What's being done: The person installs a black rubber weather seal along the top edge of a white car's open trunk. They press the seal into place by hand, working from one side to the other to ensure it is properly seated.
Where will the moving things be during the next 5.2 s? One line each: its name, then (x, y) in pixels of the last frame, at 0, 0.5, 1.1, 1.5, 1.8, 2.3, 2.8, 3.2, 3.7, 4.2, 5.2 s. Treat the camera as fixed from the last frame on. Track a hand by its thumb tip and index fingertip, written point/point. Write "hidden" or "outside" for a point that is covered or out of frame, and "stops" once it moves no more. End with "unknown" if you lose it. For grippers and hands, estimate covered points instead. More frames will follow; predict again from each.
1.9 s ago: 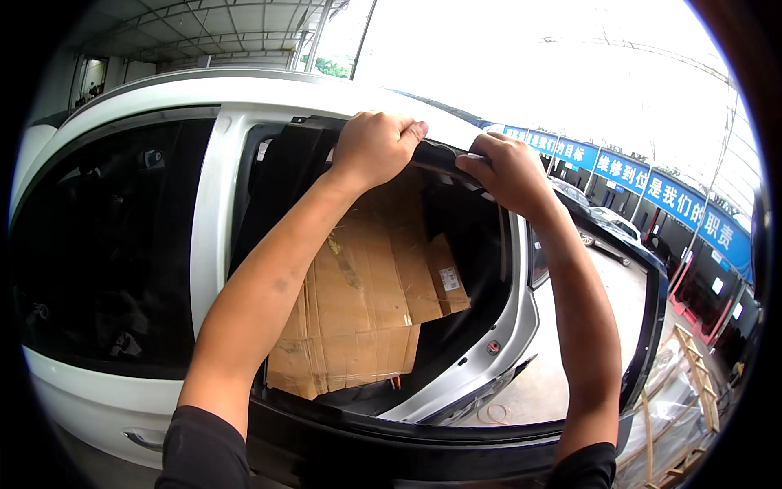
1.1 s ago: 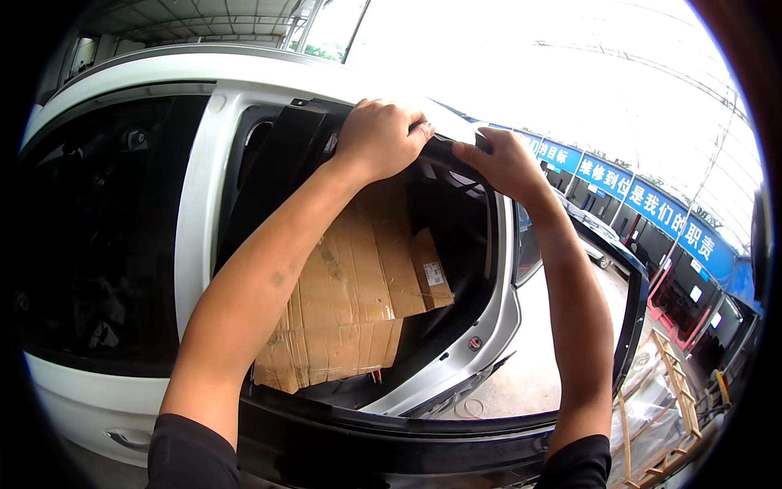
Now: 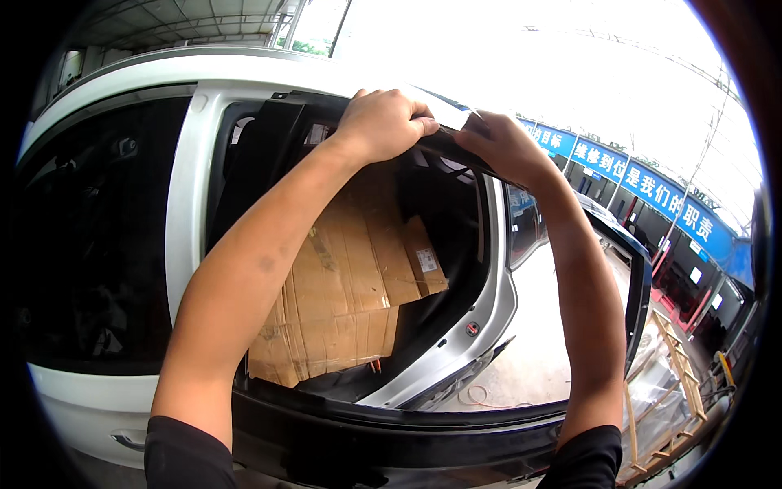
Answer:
black car door: (409, 436) (414, 442) (415, 446) (411, 448) (409, 450) (427, 450) (439, 448) (451, 451) (436, 451) (387, 453) (410, 441)
small thin metal blade: (468, 118) (472, 118) (471, 118) (469, 116) (466, 115) (464, 114) (455, 109) (460, 110) (459, 115) hidden hidden
left hand: (437, 125)/(427, 120) (446, 115)/(431, 126) (429, 106)/(424, 107) (424, 126)/(414, 120) (432, 109)/(411, 115) (408, 117)/(405, 114) (412, 100)/(403, 94) (390, 74)/(390, 93) (227, 487)/(215, 481) (433, 121)/(423, 125) (431, 122)/(427, 107)
right hand: (453, 131)/(469, 142) (452, 127)/(476, 138) (451, 116)/(479, 139) (457, 114)/(477, 141) (458, 111)/(474, 138) (458, 111)/(471, 140) (454, 109)/(466, 135) (458, 109)/(468, 134) (456, 114)/(467, 135) (473, 129)/(483, 131) (467, 126)/(468, 122)

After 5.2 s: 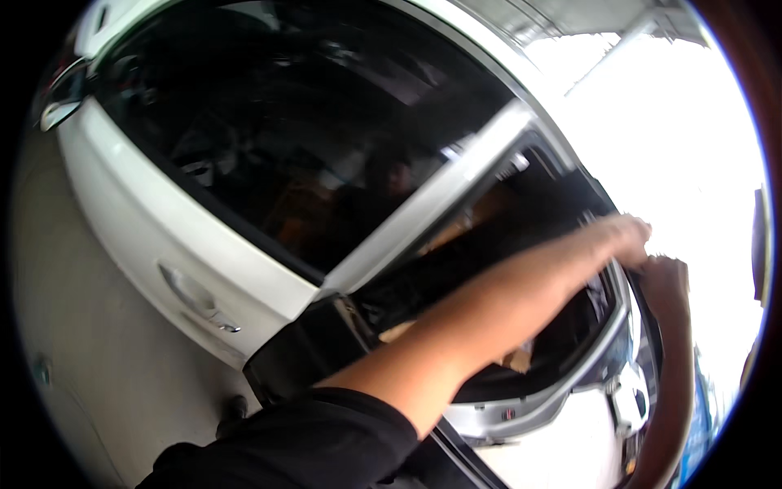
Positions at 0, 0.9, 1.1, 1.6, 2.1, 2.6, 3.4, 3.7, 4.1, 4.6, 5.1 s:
black car door: (440, 465) (462, 455) (433, 455) (384, 401) (384, 411) (393, 413) (464, 484) (450, 450) (453, 445) (460, 450) (462, 461)
small thin metal blade: hidden (640, 238) hidden hidden hidden hidden hidden (638, 242) (663, 280) (666, 305) (667, 326)
left hand: (637, 260)/(637, 245) (623, 232)/(635, 230) (630, 246)/(627, 233) (647, 256)/(651, 231) (653, 263)/(659, 238) (656, 261)/(661, 239) (641, 262)/(645, 252) (618, 232)/(632, 227) (621, 237)/(633, 237) (636, 258)/(632, 249) (636, 242)/(622, 233)
right hand: (649, 277)/(651, 274) (631, 252)/(638, 265) (639, 261)/(638, 263) (662, 260)/(660, 266) (658, 269)/(660, 268) (659, 269)/(664, 264) (652, 268)/(655, 266) (635, 262)/(641, 260) (648, 283)/(649, 284) (645, 319)/(639, 325) (592, 394)/(591, 392)

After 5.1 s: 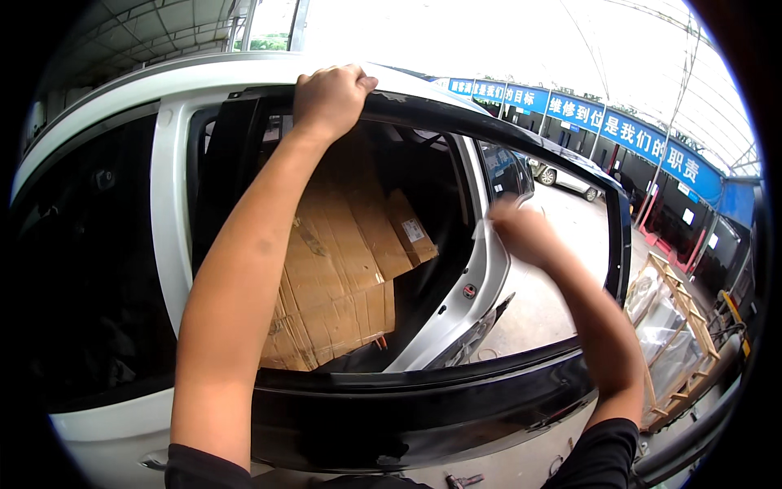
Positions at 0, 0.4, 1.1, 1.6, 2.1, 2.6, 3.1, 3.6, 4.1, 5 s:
black car door: (422, 401) (437, 395) (461, 406) (466, 408) (467, 409) (412, 418) (504, 403) (499, 405) (496, 398) (470, 392)
small thin metal blade: (504, 109) (523, 119) (556, 133) (564, 140) (565, 141) (555, 139) (537, 122) (533, 120) (529, 116) (542, 132)
left hand: (376, 80)/(360, 87) (365, 88)/(362, 88) (400, 82)/(384, 86) (387, 87)/(377, 89) (367, 77)/(357, 84) (414, 105)/(412, 88) (386, 80)/(376, 90) (368, 74)/(362, 80) (364, 74)/(359, 81) (406, 105)/(412, 96)
right hand: (495, 231)/(493, 229) (526, 111)/(534, 130) (557, 122)/(558, 142) (567, 126)/(569, 148) (570, 127)/(571, 148) (565, 125)/(565, 143) (553, 127)/(551, 140) (548, 127)/(545, 140) (543, 121)/(542, 134) (551, 121)/(552, 135)

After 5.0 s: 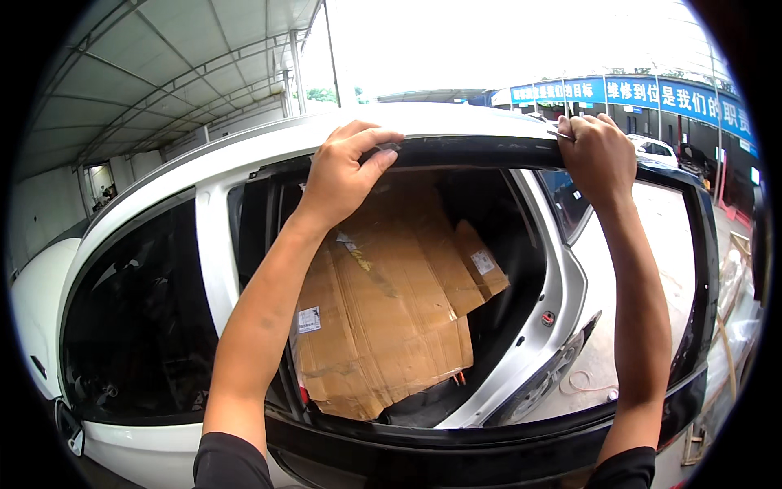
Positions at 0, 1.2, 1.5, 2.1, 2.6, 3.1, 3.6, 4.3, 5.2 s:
black car door: (483, 449) (496, 445) (480, 450) (477, 453) (475, 451) (477, 451) (483, 452) (481, 454) (466, 459)
left hand: (390, 154)/(395, 142) (378, 153)/(374, 145) (383, 157)/(381, 150) (382, 159)/(381, 150) (386, 160)/(383, 152) (386, 159)/(384, 151) (382, 149)/(380, 144) (360, 163)/(357, 159) (518, 376)/(543, 354)

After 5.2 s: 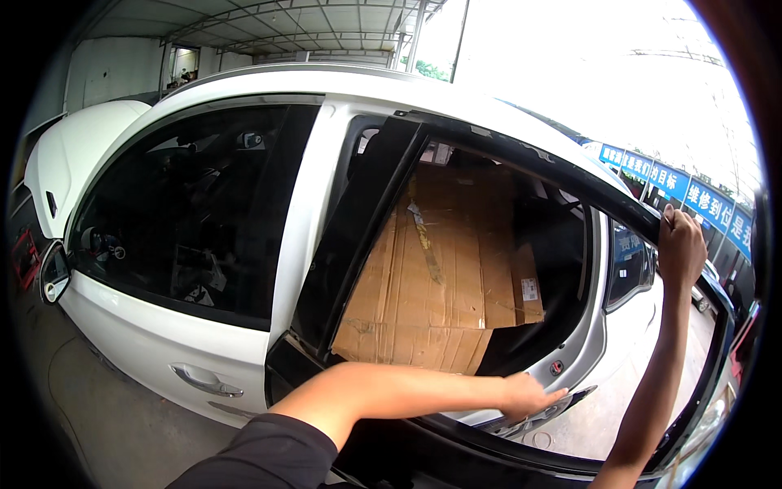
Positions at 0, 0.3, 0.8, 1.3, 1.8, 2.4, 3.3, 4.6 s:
black car door: (458, 458) (465, 459) (459, 449) (448, 436) (445, 436) (434, 441) (451, 447) (440, 460)
small thin metal blade: (667, 220) (668, 220) (584, 165) (557, 151) (565, 146) (561, 155) (563, 149) (579, 151)
left hand: (529, 403)/(556, 394) (541, 149)/(537, 128) (502, 134)/(493, 138) (506, 139)/(496, 139) (508, 141)/(497, 139) (542, 151)/(538, 151) (544, 135)/(534, 143) (553, 139)/(546, 144)
right hand: (670, 205)/(673, 225) (671, 207)/(674, 226) (580, 174)/(582, 171) (542, 152)/(561, 160) (545, 159)/(565, 169) (557, 161)/(573, 173) (547, 149)/(573, 169) (561, 151)/(586, 177)

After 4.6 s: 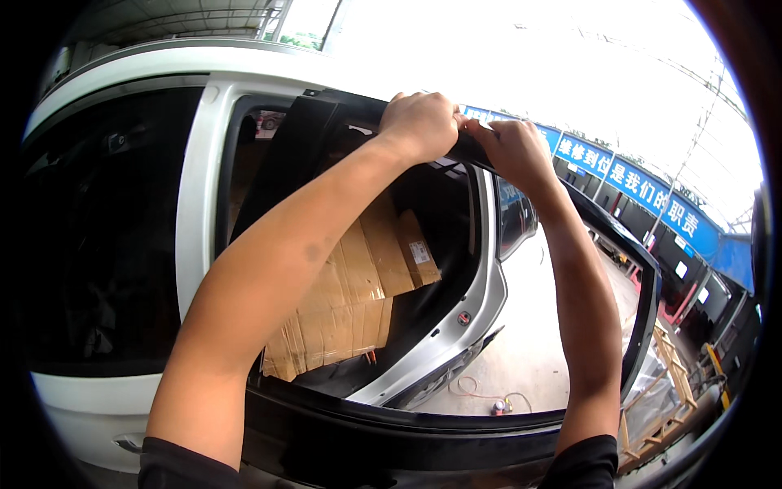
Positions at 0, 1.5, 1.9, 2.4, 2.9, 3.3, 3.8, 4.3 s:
black car door: (422, 438) (455, 468) (460, 470) (462, 474) (463, 469) (465, 469) (465, 470) (449, 466)
small thin metal blade: (485, 125) hidden (526, 144) (529, 145) (525, 139) (531, 146) stops
left hand: (462, 115)/(451, 118) (492, 151)/(471, 140) (501, 137)/(472, 141) (497, 146)/(487, 144) (507, 124)/(474, 130) (506, 112)/(469, 123) (471, 80)/(440, 108) (456, 328)/(433, 313)
right hand: (468, 125)/(490, 148) (527, 136)/(535, 171) (528, 139)/(535, 168) (530, 142)/(537, 173) (530, 136)/(538, 168) (533, 139)/(545, 178) (528, 140)/(540, 176) (528, 142)/(537, 165)

